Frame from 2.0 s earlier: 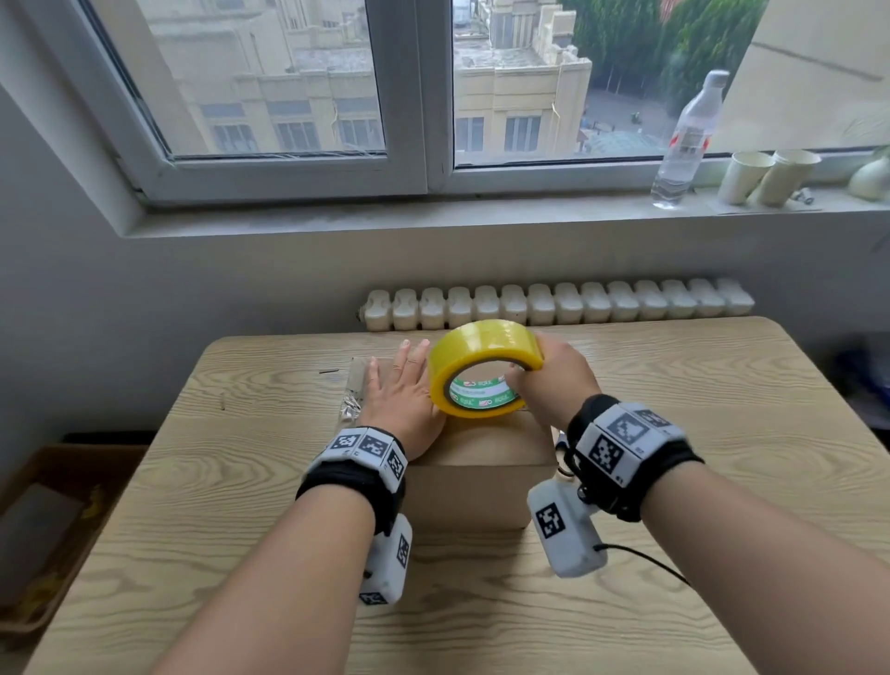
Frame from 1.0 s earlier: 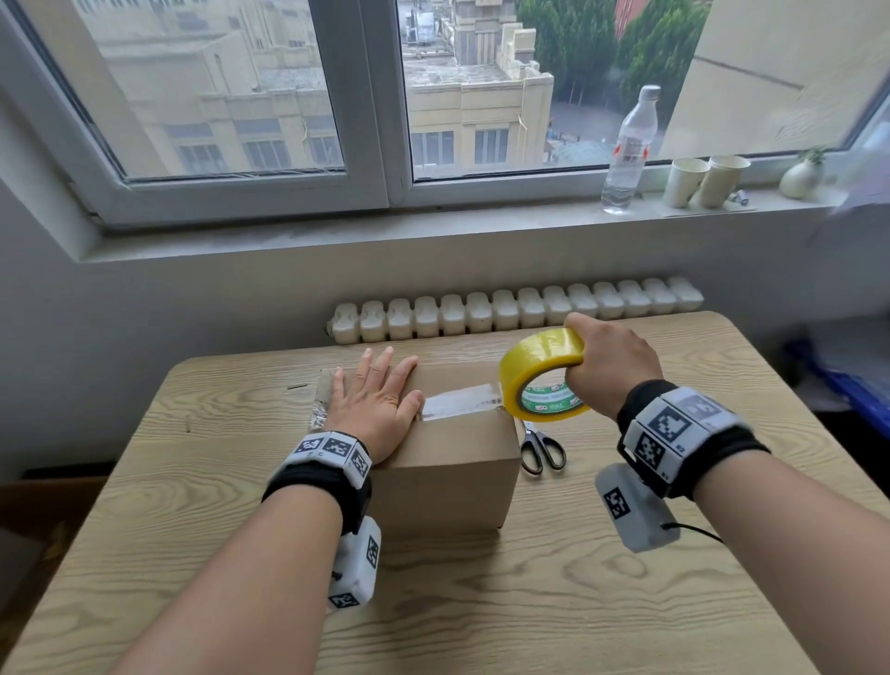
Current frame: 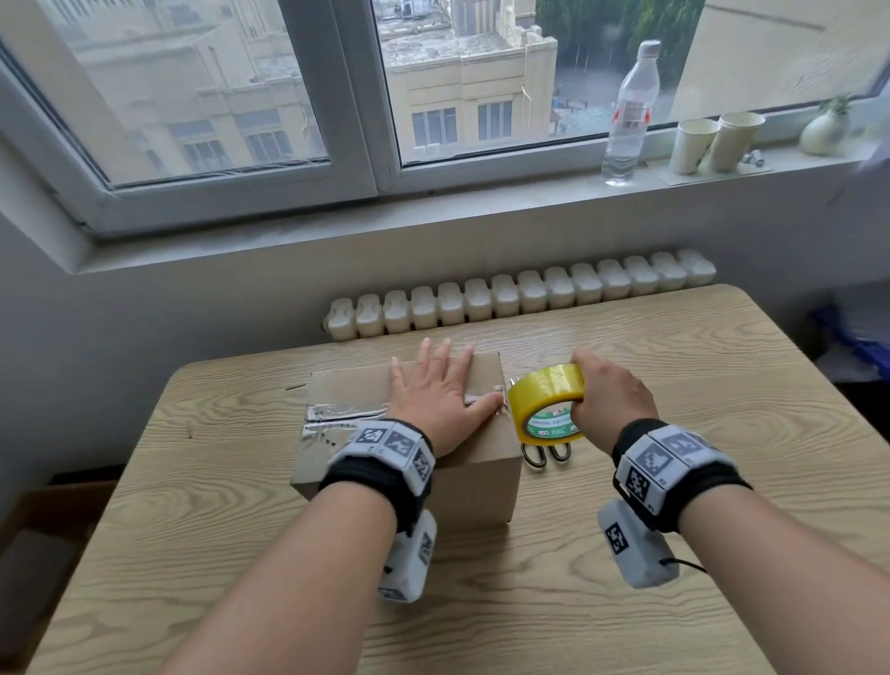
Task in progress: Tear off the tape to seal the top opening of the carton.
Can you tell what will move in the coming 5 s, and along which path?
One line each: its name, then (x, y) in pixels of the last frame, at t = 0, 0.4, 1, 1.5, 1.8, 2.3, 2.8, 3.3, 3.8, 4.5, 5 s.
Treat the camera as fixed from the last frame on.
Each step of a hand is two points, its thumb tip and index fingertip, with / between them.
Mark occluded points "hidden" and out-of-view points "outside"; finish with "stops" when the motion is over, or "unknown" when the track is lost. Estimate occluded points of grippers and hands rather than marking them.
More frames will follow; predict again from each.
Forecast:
yellow tape roll: (548, 405) (544, 409) (543, 408) (542, 413) (542, 419) (526, 400) (514, 434) (508, 344) (509, 384) (518, 387) (509, 393)
brown cardboard carton: (414, 438) (414, 438) (414, 438) (414, 438) (409, 441) (389, 449) (382, 454) (387, 417) (376, 438) stops
black-handled scissors: (545, 450) (545, 450) (545, 450) (545, 450) (545, 450) (545, 450) (545, 450) (545, 450) (545, 450) (534, 449) (562, 490)
left hand: (498, 390)/(471, 343) (509, 382)/(491, 340) (518, 459)/(503, 350) (512, 468)/(509, 383) (514, 472)/(510, 406) (495, 454)/(487, 408) (492, 463)/(483, 420) (486, 398)/(465, 356) (481, 427)/(466, 388) (483, 437)/(472, 394) (487, 444)/(473, 387)
right hand: (581, 398)/(573, 379) (584, 401)/(576, 384) (577, 399)/(569, 384) (574, 404)/(565, 385) (570, 404)/(561, 386) (554, 408)/(559, 376) (521, 389)/(511, 364) (508, 355)/(512, 297) (556, 397)/(554, 394) (542, 463)/(553, 449) (548, 510)/(551, 508)

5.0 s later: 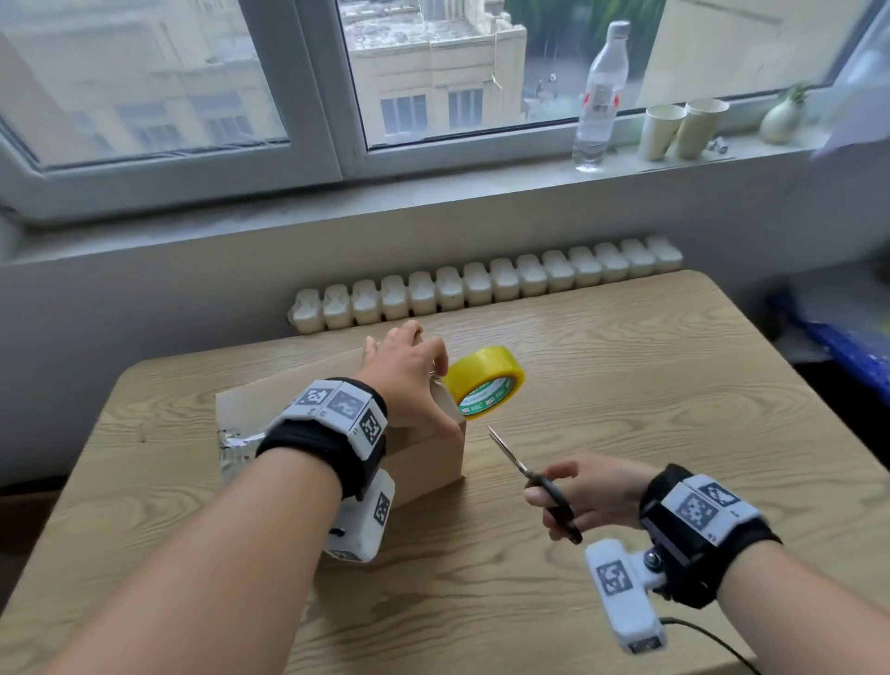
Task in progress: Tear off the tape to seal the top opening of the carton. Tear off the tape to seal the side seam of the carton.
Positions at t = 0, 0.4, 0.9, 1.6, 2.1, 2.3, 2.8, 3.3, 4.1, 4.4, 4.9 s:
yellow tape roll: (484, 383) (480, 385) (480, 380) (503, 416) stops
brown cardboard carton: (345, 438) (345, 443) (345, 439) (350, 423) (348, 407) (346, 408) (316, 420) (265, 449) (250, 454) stops
black-handled scissors: (538, 482) (601, 498) (509, 423) (553, 383) (548, 356) (553, 410) (525, 546) stops
left hand: (461, 437)/(445, 378) (459, 442)/(441, 380) (457, 440)/(440, 381) (455, 422)/(439, 379) (455, 424)/(442, 394) (451, 433)/(448, 351) (440, 410)/(411, 323) (250, 387)/(199, 413) (304, 304)/(313, 293) (352, 338)/(369, 336) (365, 337)/(379, 339)
right hand: (525, 501)/(527, 499) (506, 435)/(506, 459) (468, 393)/(465, 428) (534, 426)/(542, 405) (552, 404)/(552, 383) (567, 443)/(566, 437) (505, 436)/(520, 452) (396, 348)/(398, 382) (521, 363)/(513, 377) (510, 392)/(520, 397) (500, 386)/(511, 395)

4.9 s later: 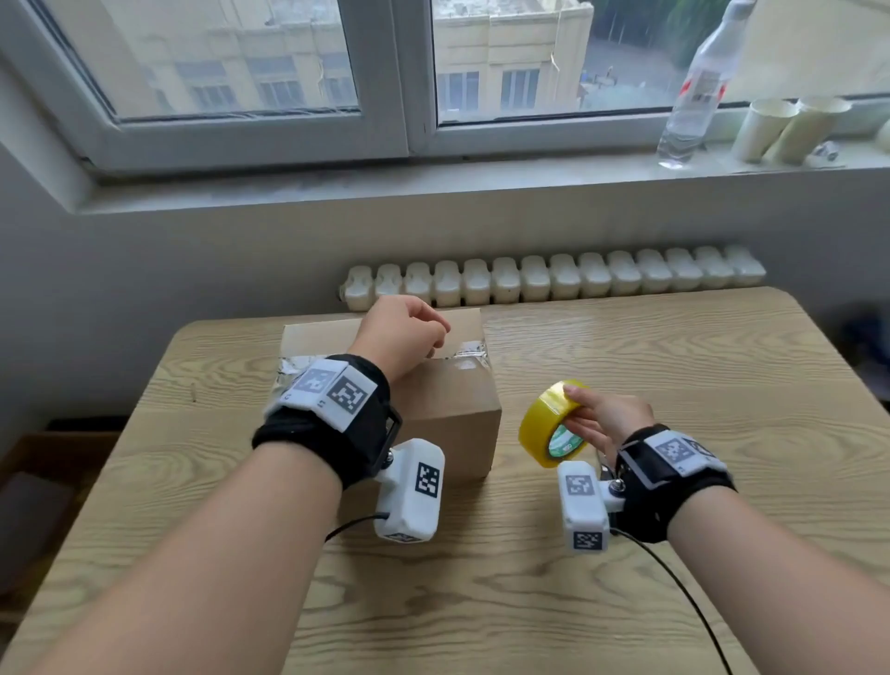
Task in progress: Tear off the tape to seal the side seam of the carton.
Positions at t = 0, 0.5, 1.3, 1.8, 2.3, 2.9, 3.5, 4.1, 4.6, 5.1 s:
yellow tape roll: (556, 423) (594, 303) (598, 293) (596, 282) (589, 273) (552, 309) (555, 301) (559, 291) (599, 284) (595, 285)
left hand: (434, 328)/(450, 332) (567, 274)/(540, 305) (562, 295)/(547, 292) (545, 302)/(533, 318) (543, 313)/(523, 300) (516, 324)/(554, 275) (520, 286)/(563, 260) (521, 280)/(565, 251) (559, 237)/(583, 226) (555, 219)/(553, 236)
right hand: (562, 392)/(571, 403) (593, 291)/(643, 257) (578, 285)/(648, 241) (551, 292)/(645, 206) (546, 290)/(634, 206) (543, 287)/(547, 299) (551, 277)/(546, 293) (568, 342)/(550, 297) (547, 267)/(576, 277) (544, 292)/(594, 304)

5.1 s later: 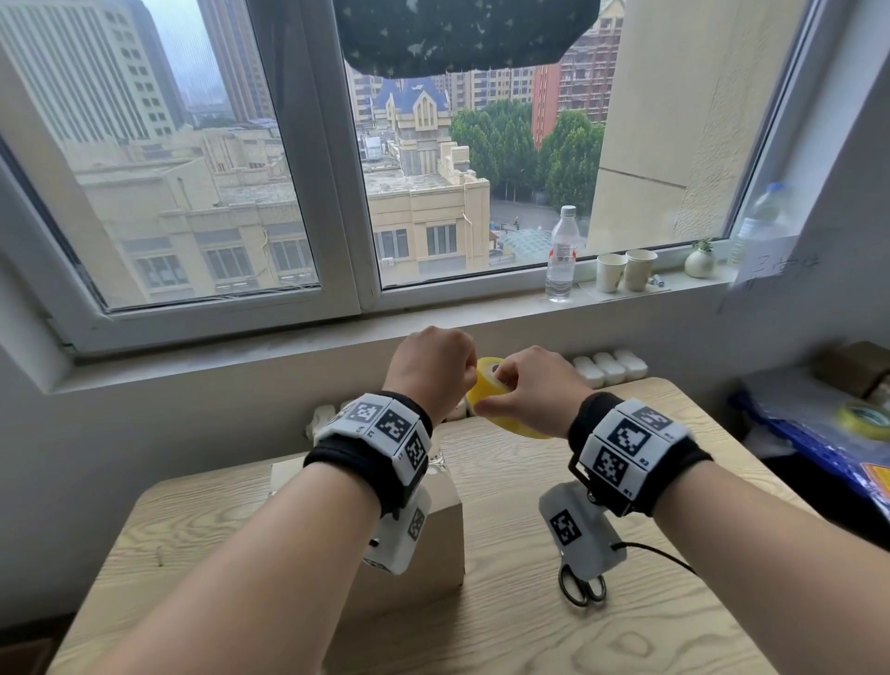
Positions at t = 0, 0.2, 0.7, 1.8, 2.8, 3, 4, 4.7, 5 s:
yellow tape roll: (506, 397) (508, 399) (503, 414) (483, 408) (488, 414) (489, 417) (508, 499) (506, 519) (512, 549)
left hand: (470, 360)/(471, 369) (476, 367)/(473, 368) (467, 393)/(465, 394) (451, 381)/(452, 377) (457, 394)/(453, 372) (456, 388)/(451, 389) (452, 405)/(451, 412) (449, 406)/(448, 415) (451, 416)/(450, 423)
right hand: (471, 406)/(504, 409) (471, 407)/(499, 411) (471, 419)/(486, 424) (452, 397)/(463, 401) (455, 397)/(469, 408) (457, 397)/(473, 410) (492, 488)/(497, 444) (501, 484)/(495, 457) (504, 506)/(488, 506)

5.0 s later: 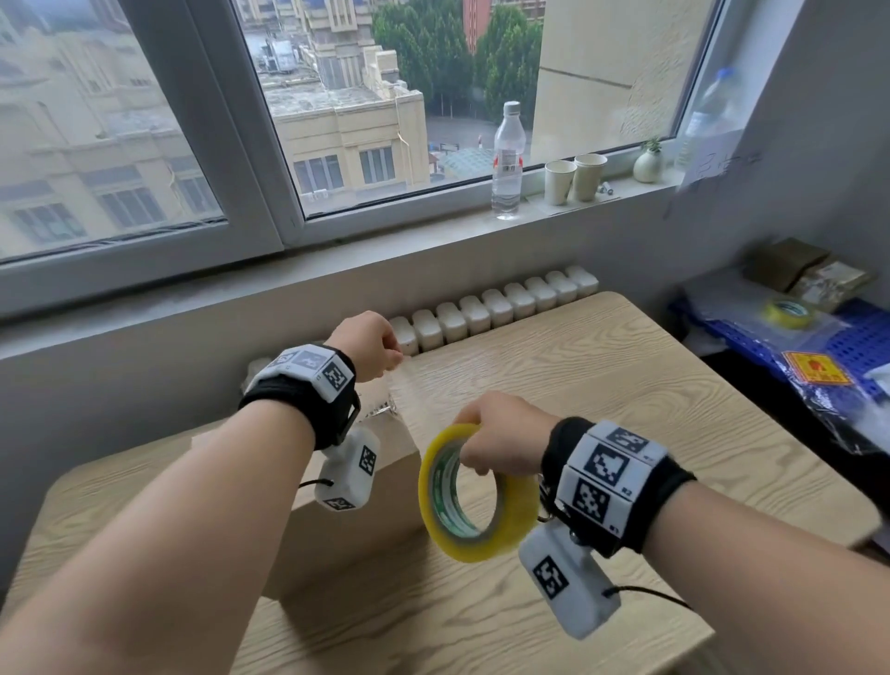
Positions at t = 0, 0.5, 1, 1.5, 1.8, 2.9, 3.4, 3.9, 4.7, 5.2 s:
yellow tape roll: (477, 493) (470, 512) (460, 509) (451, 489) (454, 483) (467, 491) (462, 473) (461, 475) (458, 481) (459, 490)
left hand: (397, 356)/(397, 365) (393, 364)/(393, 368) (387, 367)/(381, 370) (380, 360)/(371, 367) (378, 365)/(370, 367) (384, 355)/(380, 366) (383, 356)/(379, 358) (379, 358)/(373, 357) (377, 361)/(375, 367) (366, 363)/(371, 365)
right hand: (465, 449)/(447, 451) (435, 467)/(419, 428) (430, 463)/(416, 429) (421, 444)/(410, 415) (429, 446)/(414, 421) (449, 444)/(411, 412) (450, 439)/(416, 420) (447, 442)/(414, 417) (439, 449)/(410, 430) (439, 456)/(410, 436)

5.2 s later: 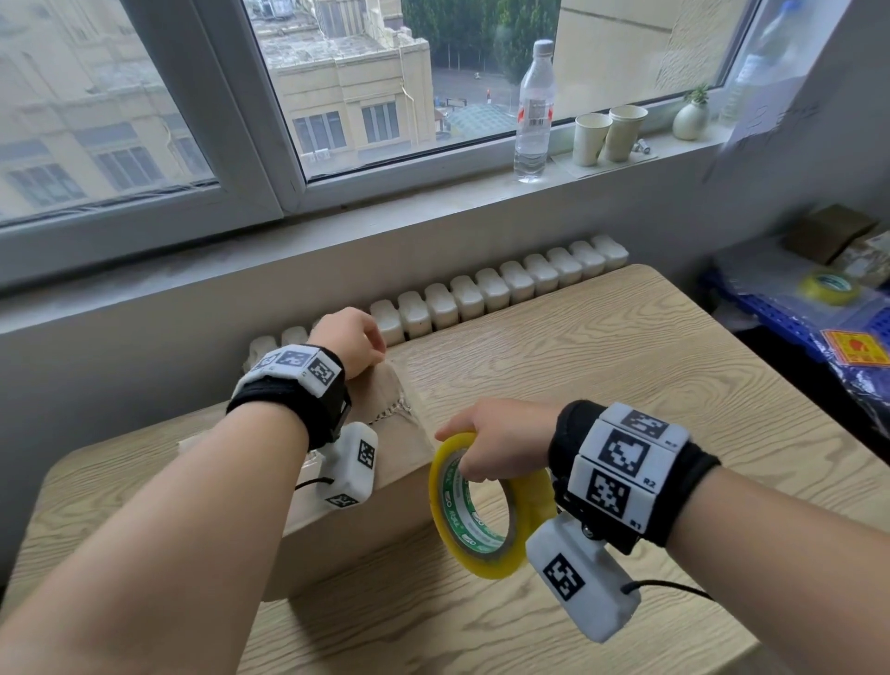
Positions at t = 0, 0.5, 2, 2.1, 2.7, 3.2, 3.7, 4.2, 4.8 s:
yellow tape roll: (491, 505) (489, 502) (496, 491) (498, 483) (494, 379) (510, 348) (521, 274) (536, 273) (528, 261)
left hand: (379, 351)/(385, 353) (404, 362)/(407, 360) (382, 386)/(397, 357) (367, 390)/(394, 358) (386, 394)/(389, 362) (381, 296)/(384, 364) (459, 300)/(482, 331) (461, 308)/(476, 316) (480, 315)/(488, 314)
right hand: (469, 468)/(433, 439) (464, 464)/(430, 430) (471, 454)/(437, 431) (473, 447)/(439, 425) (479, 343)/(453, 341) (488, 308)/(450, 284) (512, 238)/(472, 192) (522, 238)/(487, 194) (523, 223)/(482, 175)

